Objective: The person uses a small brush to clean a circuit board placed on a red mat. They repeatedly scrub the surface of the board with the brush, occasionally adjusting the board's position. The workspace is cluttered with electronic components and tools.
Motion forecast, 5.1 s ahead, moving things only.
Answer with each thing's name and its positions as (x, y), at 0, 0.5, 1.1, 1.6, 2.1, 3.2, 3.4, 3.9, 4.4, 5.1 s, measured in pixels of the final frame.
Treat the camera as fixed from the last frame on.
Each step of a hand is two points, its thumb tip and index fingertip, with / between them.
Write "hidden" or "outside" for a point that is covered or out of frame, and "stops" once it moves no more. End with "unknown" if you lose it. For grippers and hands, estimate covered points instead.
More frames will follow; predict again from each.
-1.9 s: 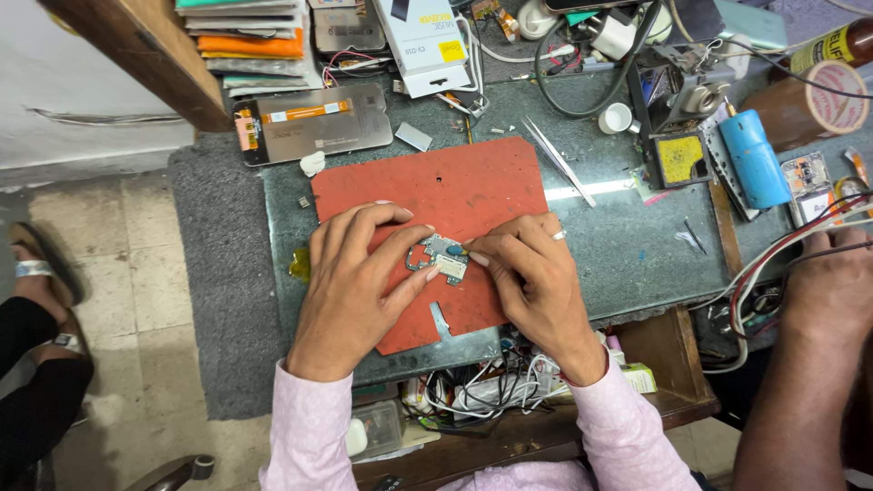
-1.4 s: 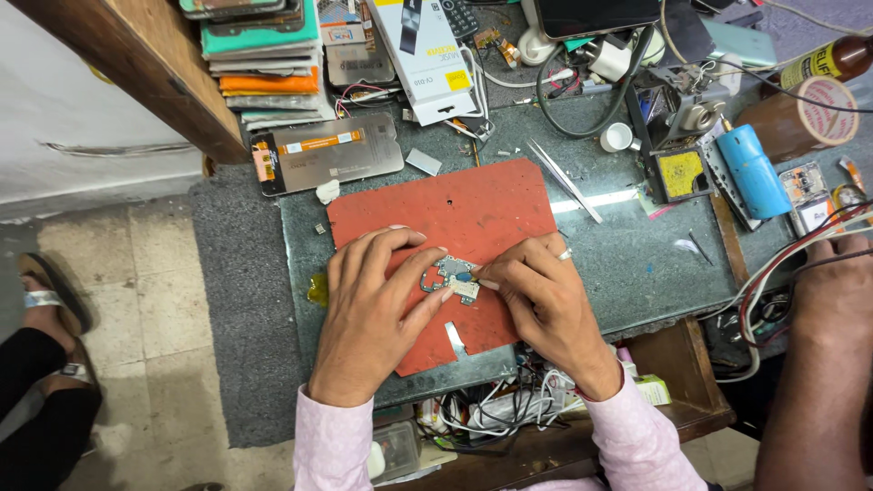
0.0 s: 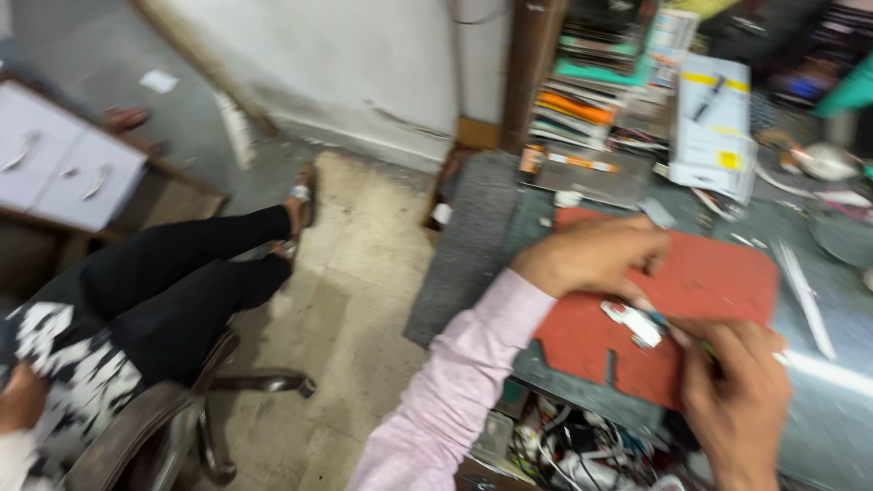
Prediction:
small circuit board: (634, 322) (645, 329) (645, 323) (684, 340) (677, 337) (677, 335) stops
small blue-tipped brush: (667, 325) (679, 333) (683, 324) (724, 342) (713, 341) (708, 346) (709, 344) (715, 337) (712, 336) (707, 338)
left hand: (640, 305)/(649, 265) (650, 313)/(653, 274) (648, 309)/(650, 265) (680, 323)/(688, 282) (674, 321)/(681, 278) (677, 323)/(681, 282) (678, 318)/(690, 294) (673, 346)/(688, 314) stops
right hand: (685, 336)/(680, 328) (689, 338)/(689, 328) (712, 342)/(696, 323) (750, 366)/(738, 345) (746, 368)/(730, 350) (733, 364)/(722, 349) (733, 366)/(721, 349) (745, 360)/(731, 344) (741, 360)/(730, 342) (737, 362)/(727, 347)

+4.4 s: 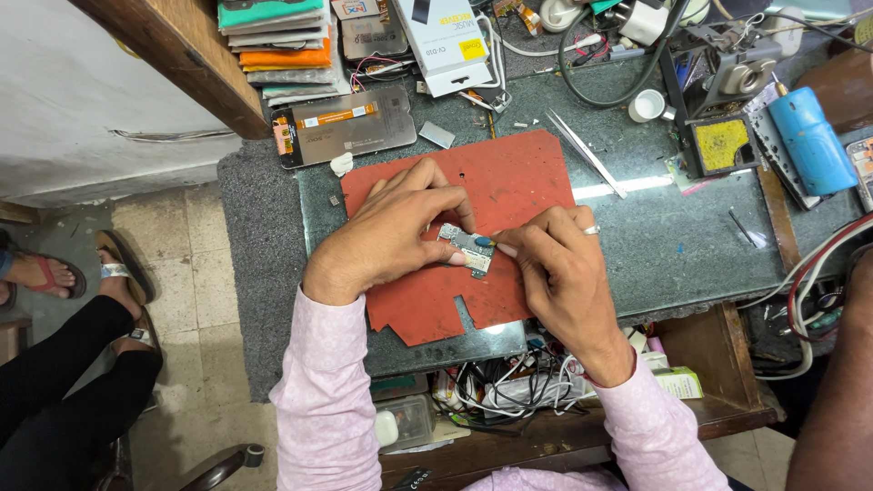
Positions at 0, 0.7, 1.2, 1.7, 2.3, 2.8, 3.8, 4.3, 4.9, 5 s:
small circuit board: (465, 250) (467, 250) (470, 250) (477, 251) (491, 253) (458, 229) (470, 231) (434, 248) stops
small blue-tipped brush: (490, 241) (488, 246) (488, 239) (491, 246) (522, 238) (503, 211) (497, 219) (456, 250) (451, 247) (460, 253)
left hand: (465, 268)/(463, 231) (464, 267)/(464, 230) (467, 268)/(465, 229) (470, 267)/(469, 229) (487, 269)/(490, 230) (456, 250)/(455, 209) (463, 246)/(465, 210) (432, 263)/(424, 228) (438, 267)/(432, 226) (438, 268)/(431, 226)
right hand: (522, 249)/(504, 240) (520, 252)/(503, 246) (526, 252)/(499, 239) (529, 257)/(501, 245) (545, 245)/(522, 228) (525, 207)/(509, 213) (528, 231)/(508, 219) (498, 260)/(462, 246) (485, 259)/(458, 247) (485, 256)/(460, 245)

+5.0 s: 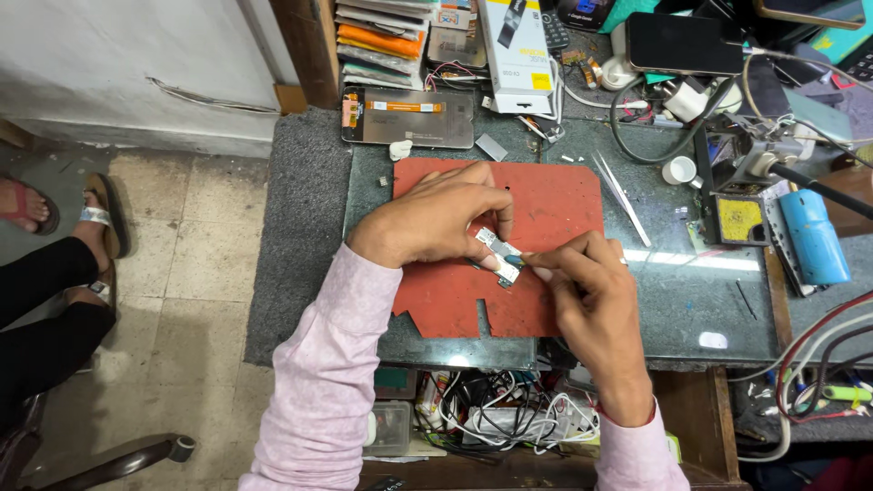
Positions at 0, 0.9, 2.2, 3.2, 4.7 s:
right hand: (544, 269)/(527, 252) (560, 259)/(539, 248) (570, 260)/(549, 251) (564, 259)/(545, 251) (563, 256)/(553, 247)

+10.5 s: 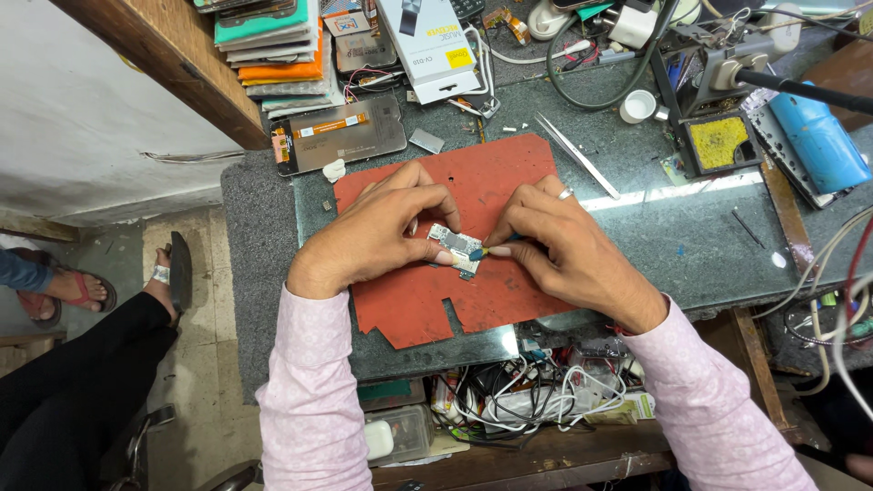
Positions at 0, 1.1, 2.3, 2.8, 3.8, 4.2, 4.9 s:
small blue-tipped brush: (484, 252) (483, 250) (481, 238) (476, 243) (479, 269) (487, 288) (466, 262)
right hand: (502, 252)/(500, 243) (505, 246)/(503, 239) (511, 243)/(497, 239) (509, 250)/(491, 241) (490, 287)/(472, 251) (478, 288)/(460, 250) (471, 300)/(464, 248)

